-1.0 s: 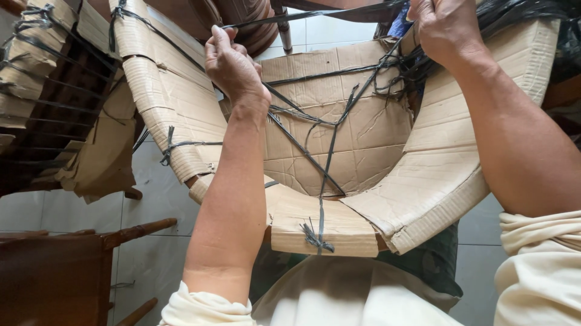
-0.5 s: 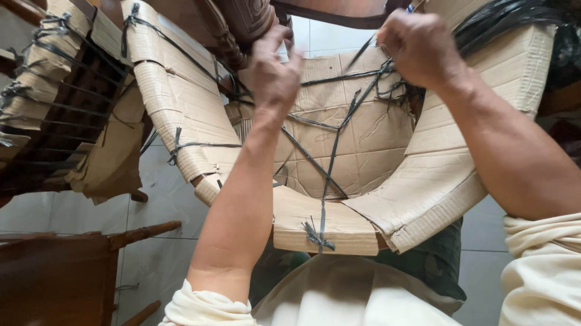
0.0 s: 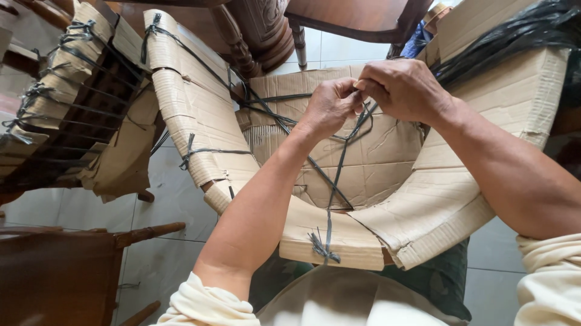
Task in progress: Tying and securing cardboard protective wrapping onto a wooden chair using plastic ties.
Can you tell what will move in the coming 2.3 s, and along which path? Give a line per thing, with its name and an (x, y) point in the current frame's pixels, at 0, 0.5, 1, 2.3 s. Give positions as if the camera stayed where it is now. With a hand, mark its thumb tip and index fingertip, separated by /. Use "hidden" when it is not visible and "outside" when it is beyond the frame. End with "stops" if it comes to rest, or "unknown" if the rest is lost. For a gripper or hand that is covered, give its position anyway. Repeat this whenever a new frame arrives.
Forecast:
black plastic tie strip: (359, 89) (346, 66) (349, 67) (364, 92)
left hand: (369, 92)/(370, 91) (352, 73)/(358, 70) (331, 62)/(341, 63) (359, 92)/(360, 83)
right hand: (360, 83)/(369, 85) (355, 86)/(353, 52) (367, 71)/(370, 66) (366, 83)/(367, 80)

